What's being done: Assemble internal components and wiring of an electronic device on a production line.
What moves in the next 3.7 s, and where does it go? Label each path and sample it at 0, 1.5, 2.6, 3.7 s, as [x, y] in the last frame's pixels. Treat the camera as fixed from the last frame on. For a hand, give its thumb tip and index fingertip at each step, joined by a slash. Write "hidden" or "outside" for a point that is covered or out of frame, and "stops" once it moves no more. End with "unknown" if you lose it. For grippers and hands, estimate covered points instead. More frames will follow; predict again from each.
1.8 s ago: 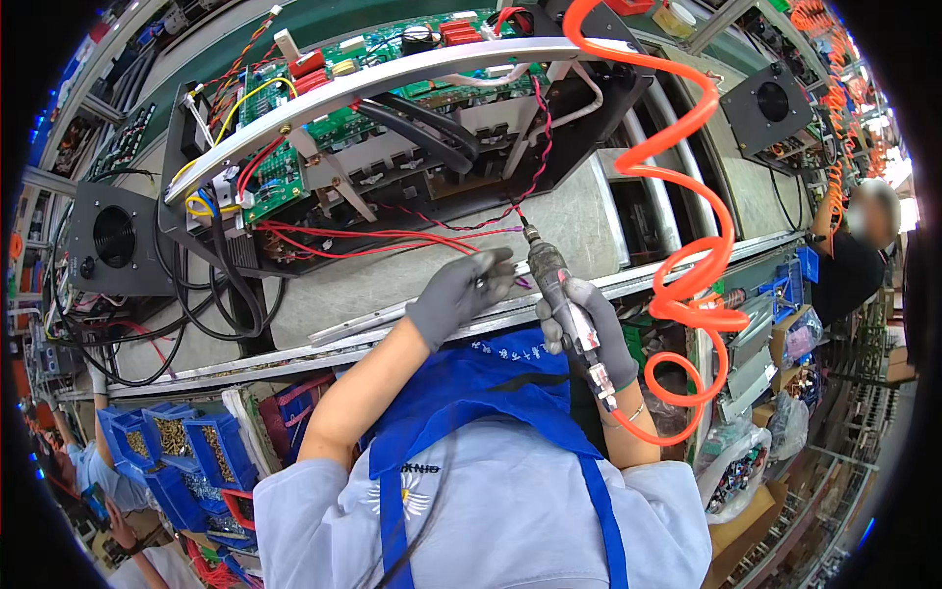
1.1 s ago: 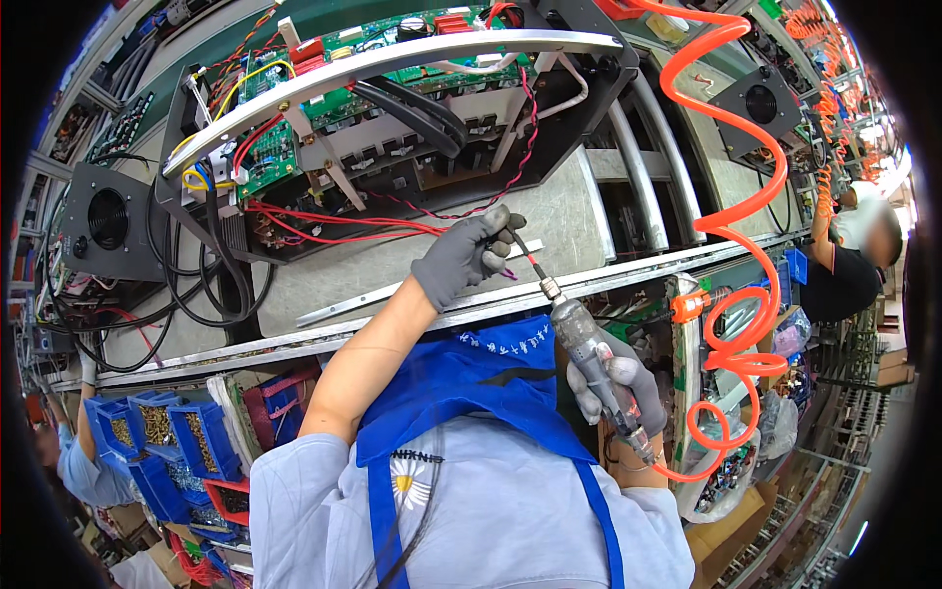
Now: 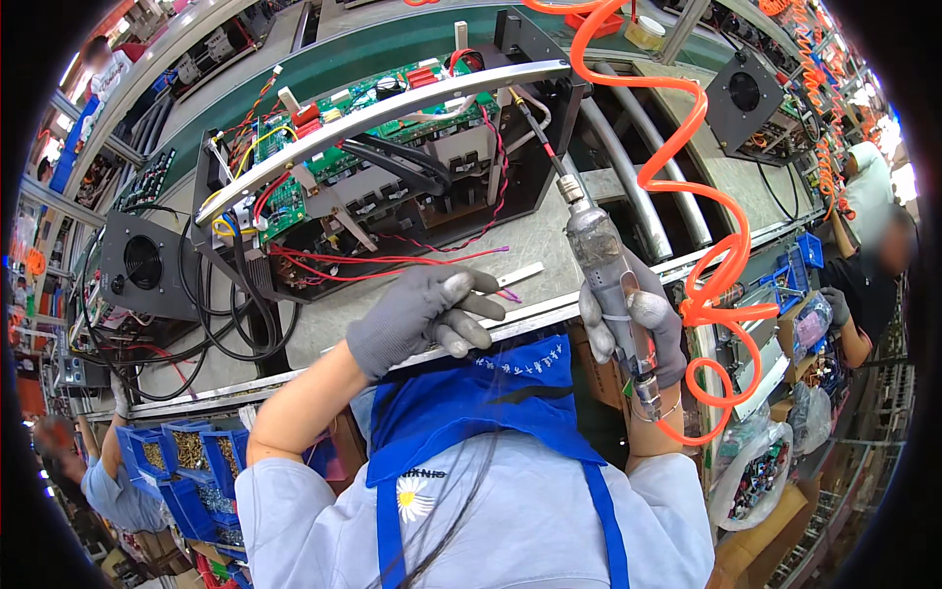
pneumatic screwdriver: [609, 287] [622, 266] [613, 259] [679, 298]
small brass screw: [517, 99] [513, 85] [508, 81] hidden
left hand: [463, 271]/[485, 281] [495, 73]/[510, 70] [489, 86]/[512, 80] [239, 126]/[238, 94]
right hand: [643, 298]/[584, 248] [681, 249]/[569, 229] [654, 232]/[582, 227] [677, 288]/[674, 287]

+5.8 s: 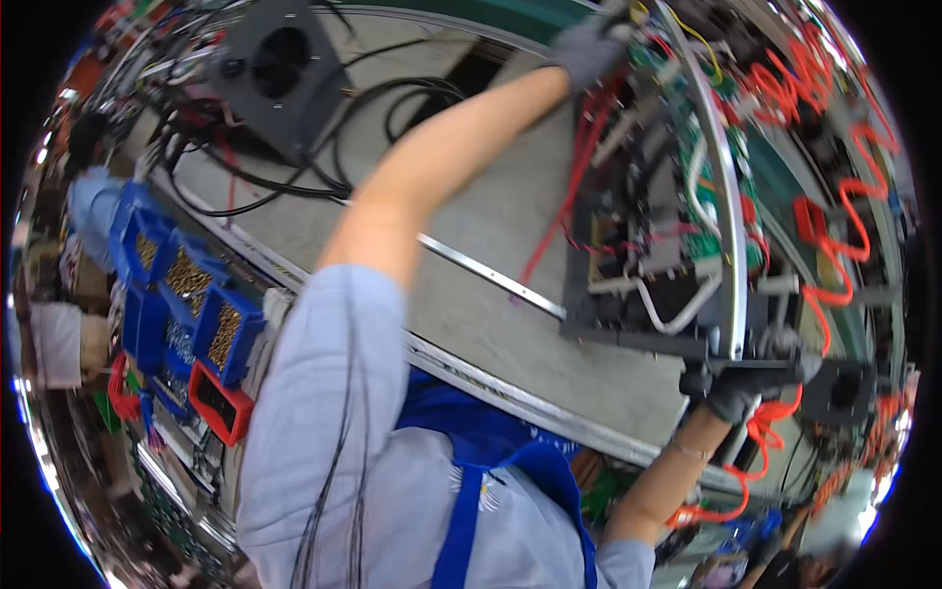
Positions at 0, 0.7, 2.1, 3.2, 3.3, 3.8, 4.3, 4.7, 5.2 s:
open black device chassis with circuit boards: [670, 206] [682, 225] [526, 138] [561, 177] [564, 181] [557, 180] [565, 200] [559, 197] [570, 199]
silver metal bar with holes: [478, 269] [448, 288] [510, 342] stops
left hand: [621, 48]/[610, 28] [443, 306]/[443, 295] [471, 308]/[419, 266] [399, 172]/[395, 164] [403, 165]/[399, 160] [381, 125]/[378, 122] [598, 376]/[608, 323] [620, 357]/[619, 298] [648, 310]/[648, 252]
right hand: [815, 356]/[776, 348] [784, 341]/[787, 292] [736, 143]/[736, 133] [722, 264]/[745, 249] [720, 268]/[741, 253] [678, 282]/[708, 296] [688, 281]/[715, 288] [687, 282]/[713, 296] [695, 285]/[722, 295]

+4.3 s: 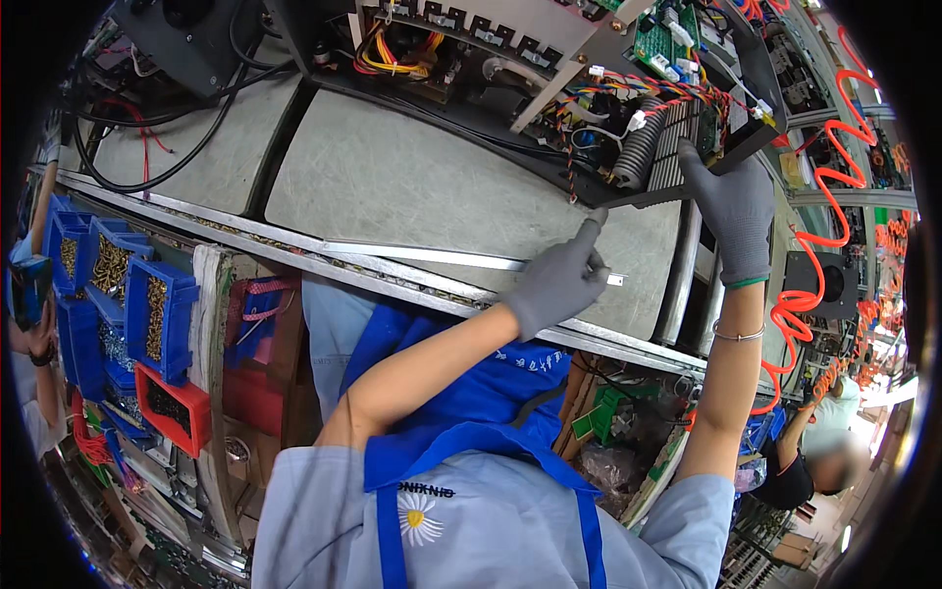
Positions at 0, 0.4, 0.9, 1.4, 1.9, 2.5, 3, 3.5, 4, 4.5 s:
open black device chassis with circuit boards: [530, 71] [523, 66] [536, 67] [599, 141] stops
left hand: [595, 271]/[593, 210] [612, 248]/[597, 185] [638, 188]/[621, 134] [615, 246]/[601, 177] [614, 252]/[597, 179] [565, 357]/[585, 336] [567, 362]/[590, 339] [566, 361]/[589, 342] [563, 357]/[583, 340] [554, 348]/[580, 332]
right hand: [683, 145]/[708, 157] [682, 146]/[708, 164] [691, 151]/[717, 164] [694, 150]/[712, 144] [686, 143]/[705, 132] [681, 136]/[707, 150] [697, 146]/[717, 150] [695, 143]/[714, 148] [691, 144]/[700, 152] [686, 146]/[699, 149]

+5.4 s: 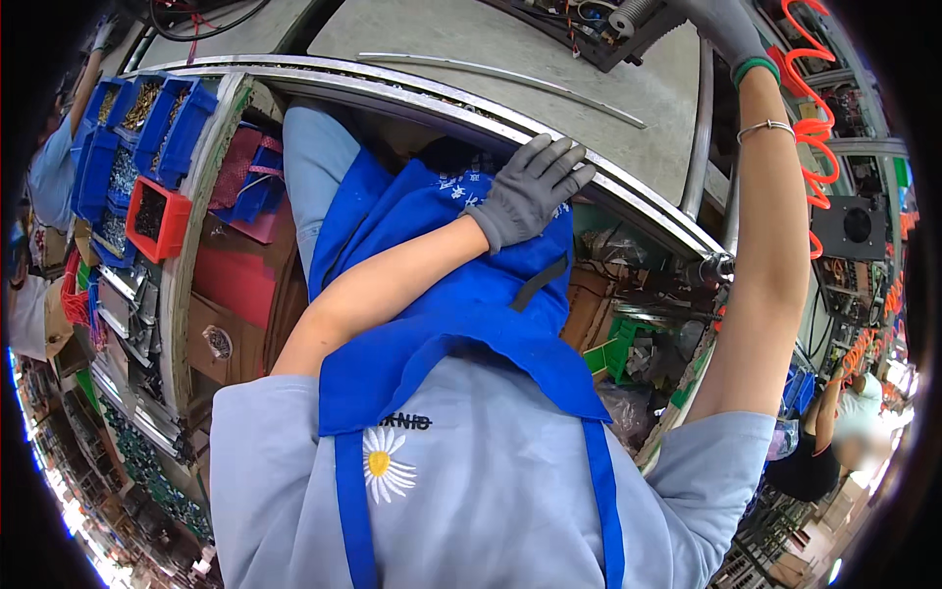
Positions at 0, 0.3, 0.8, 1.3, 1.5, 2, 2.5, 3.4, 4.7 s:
open black device chassis with circuit boards: [596, 21] [596, 21] [596, 21] [596, 21] [596, 21] [596, 21] outside outside outside
left hand: [559, 199]/[592, 170] [564, 197]/[594, 171] [573, 201]/[600, 173] [575, 211]/[597, 186] [576, 210]/[592, 193] [577, 207]/[583, 193] [554, 135]/[564, 106] outside outside
right hand: outside/[681, 4] outside/[681, 9] outside/[688, 18] outside/[681, 26] outside/[681, 27] outside/[676, 14] outside/[661, 9] [667, 16]/[695, 26] outside/[710, 6]

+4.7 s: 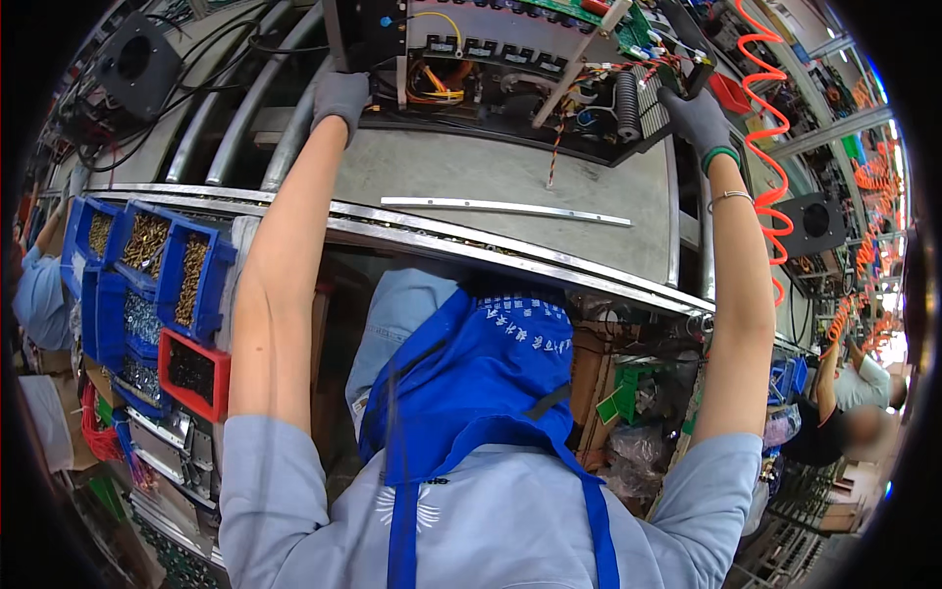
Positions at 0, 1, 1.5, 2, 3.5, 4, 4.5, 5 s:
open black device chassis with circuit boards: [508, 71] [503, 52] [495, 63] stops
twisted multicolored wire with white connector: [561, 135] [561, 135] [627, 210] [649, 203] [625, 188] [617, 175] [619, 174] [610, 161]
left hand: [359, 74]/[354, 78] [441, 125]/[401, 87] [602, 263]/[599, 260] [523, 235]/[523, 246] [565, 175]/[571, 141] [565, 181]/[572, 153] [567, 183]/[571, 155] [560, 176]/[562, 161]
right hand: [661, 90]/[677, 89] [660, 102]/[676, 100] [620, 198]/[619, 182] [604, 196]/[584, 193] [603, 138]/[603, 132] [605, 140]/[601, 139] [606, 140]/[599, 137] [582, 130]/[580, 125]

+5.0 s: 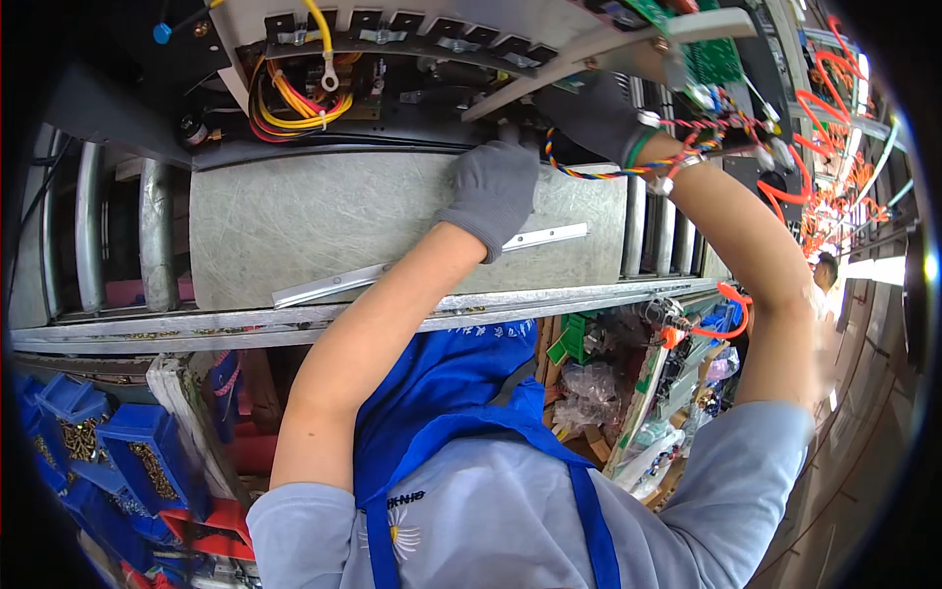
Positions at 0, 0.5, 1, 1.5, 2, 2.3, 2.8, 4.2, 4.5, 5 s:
silver metal bar with holes: [430, 261] [430, 261] [426, 244] [432, 251] [433, 254] [434, 252] [439, 254] [453, 264] stops
twisted multicolored wire with white connector: [589, 174] [609, 135] [671, 146] [671, 146] [671, 146] [671, 146] [628, 113] [639, 127] [634, 126] [627, 120]
left hand: [513, 177]/[515, 153] [506, 171]/[514, 139] [540, 193]/[554, 158] [577, 157]/[572, 131] [576, 169]/[565, 150] [515, 145]/[489, 136] [487, 107]/[483, 101] [512, 105]/[487, 99] [511, 114]/[492, 89] [478, 119]/[459, 113]
right hand: [543, 110]/[540, 100] [532, 129]/[536, 115] [571, 245]/[576, 226] [570, 248]/[568, 235] [567, 245]/[567, 234] [567, 243]/[568, 232] [564, 242]/[566, 231] [520, 128]/[528, 88] [510, 131]/[512, 95] [514, 118]/[523, 87]

